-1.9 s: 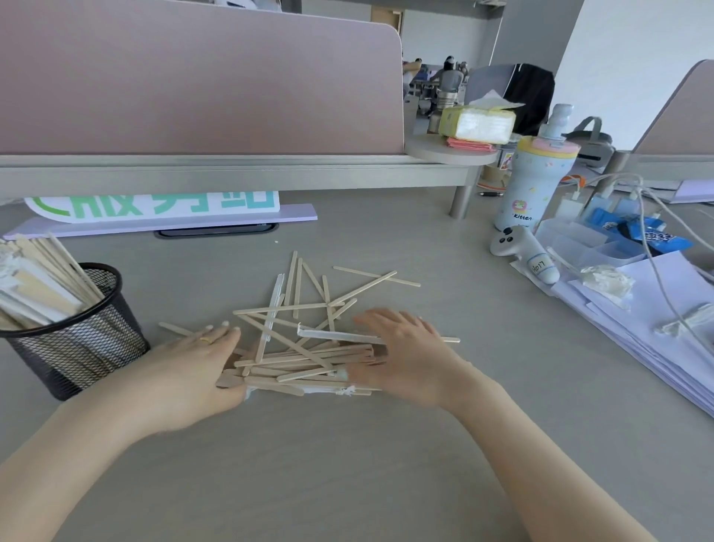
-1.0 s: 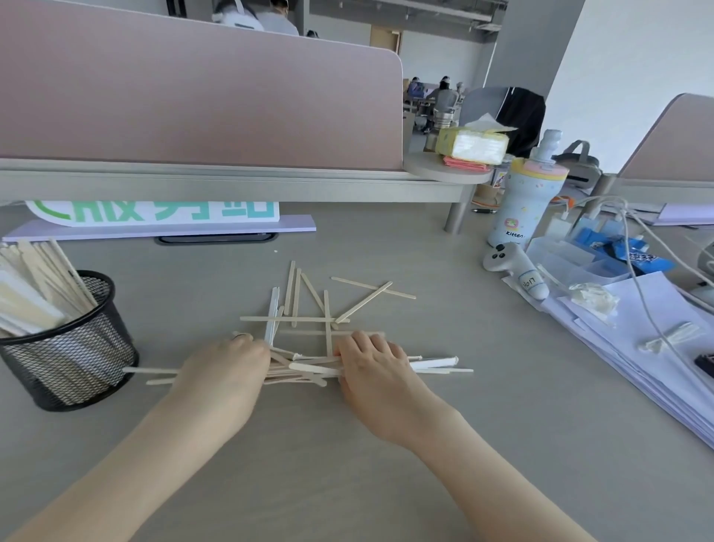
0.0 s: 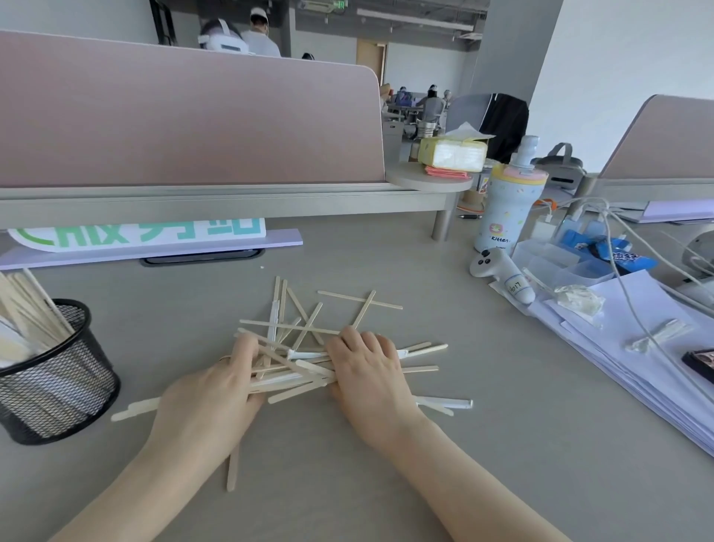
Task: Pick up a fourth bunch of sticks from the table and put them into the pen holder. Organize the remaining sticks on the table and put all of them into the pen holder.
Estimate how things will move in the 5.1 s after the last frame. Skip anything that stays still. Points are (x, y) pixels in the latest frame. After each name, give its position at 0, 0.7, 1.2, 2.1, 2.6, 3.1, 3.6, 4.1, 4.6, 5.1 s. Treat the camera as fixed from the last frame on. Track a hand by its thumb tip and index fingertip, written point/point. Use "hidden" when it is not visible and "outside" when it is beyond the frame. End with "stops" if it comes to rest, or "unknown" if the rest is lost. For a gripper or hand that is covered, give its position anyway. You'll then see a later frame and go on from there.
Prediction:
small bunch of wooden sticks: (248, 378) (227, 361) (199, 302) (215, 387) (98, 365) outside hidden hidden hidden hidden
bunch of wooden and paper-wrapped sticks: (351, 367) (342, 353) (388, 262) (333, 349) (323, 342) (103, 236) (46, 267) (37, 324) hidden hidden
bunch of wooden stir sticks: (316, 313) (316, 313) (316, 313) (316, 313) (316, 313) (316, 313) (316, 313) (316, 313) (316, 313) (319, 356)
left hand: (255, 393)/(253, 364) (229, 376)/(231, 356) (206, 317)/(220, 334) (234, 305)/(214, 351) unknown
right hand: (335, 409)/(329, 373) (342, 358)/(350, 341) (356, 278)/(393, 314) (301, 342)/(303, 343) (308, 337)/(294, 332) (68, 179)/(70, 207) (21, 249)/(36, 272) (50, 335)/(93, 298) (363, 306)/(366, 303) (385, 316)/(383, 324)

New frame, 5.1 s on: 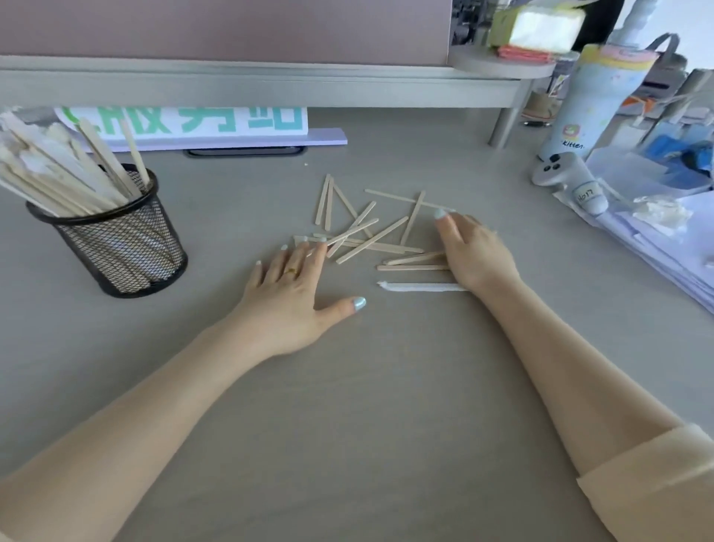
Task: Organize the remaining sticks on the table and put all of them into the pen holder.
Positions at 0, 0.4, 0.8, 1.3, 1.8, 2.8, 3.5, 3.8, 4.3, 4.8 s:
bunch of wooden stir sticks: (374, 244) (364, 240) (366, 238) (368, 244) (314, 284) (355, 277) (326, 286) (337, 286) (333, 287) (331, 292)
left hand: (358, 297)/(322, 233) (373, 242)/(337, 192) (345, 196)/(307, 181) (366, 193)/(356, 185) (346, 211)/(357, 194) (358, 308)/(357, 230) (347, 322)/(329, 235) (337, 313)/(343, 246) (337, 313)/(340, 245) (319, 304)/(321, 256)
right hand: (442, 211)/(436, 224) (385, 205)/(382, 205) (423, 185)/(418, 197) (383, 210)/(397, 238) (312, 269)/(315, 244) (366, 280)/(388, 235) (343, 253)/(345, 236) (366, 243)/(369, 227) (331, 303)/(332, 248) (338, 310)/(338, 279)

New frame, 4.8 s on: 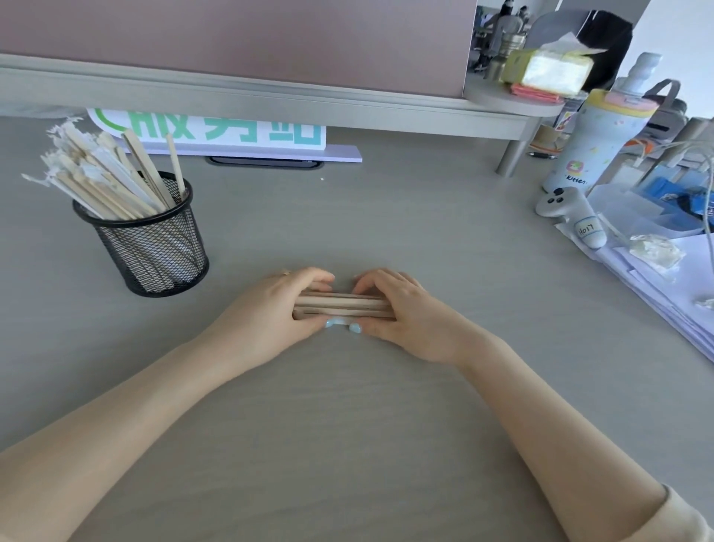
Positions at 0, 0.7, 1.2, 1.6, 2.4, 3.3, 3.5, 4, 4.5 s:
black mesh pen holder: (151, 240) (151, 240) (151, 240) (151, 240) (151, 240) (151, 240) (151, 240) (151, 240) (178, 253)
bunch of wooden stir sticks: (344, 305) (341, 309) (339, 313) (342, 316) (344, 307) (339, 302) (331, 305) (343, 284) (318, 137)
left hand: (332, 315)/(337, 270) (329, 311)/(332, 296) (331, 318)/(327, 309) (324, 311)/(326, 304) (325, 310)/(317, 302) (262, 291)/(268, 244) (179, 256)/(178, 217) (119, 229)/(17, 172) (191, 264)/(107, 182)
right hand: (349, 323)/(351, 293) (359, 306)/(345, 293) (361, 306)/(346, 294) (358, 315)/(349, 311) (365, 303)/(351, 299) (368, 305)/(359, 306) (375, 315)/(359, 299) (361, 299)/(371, 306) (284, 126)/(308, 172)

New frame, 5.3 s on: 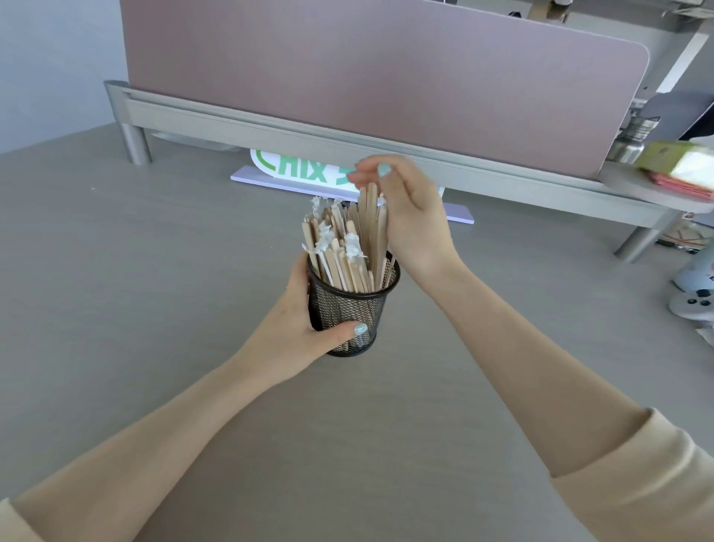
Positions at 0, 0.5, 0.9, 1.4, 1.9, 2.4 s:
black mesh pen holder: (350, 307) (350, 307) (408, 316) (479, 328) (476, 322) (497, 273)
left hand: (362, 323)/(325, 241) (367, 329)/(336, 247) (413, 375)/(379, 270) (439, 390)/(450, 356) (456, 360)/(441, 306) (483, 305)/(461, 269)
right hand: (383, 175)/(359, 173) (440, 246)/(432, 223) (392, 331)/(419, 278) (467, 321)/(488, 281) (484, 334)/(488, 289) (477, 315)/(513, 250)

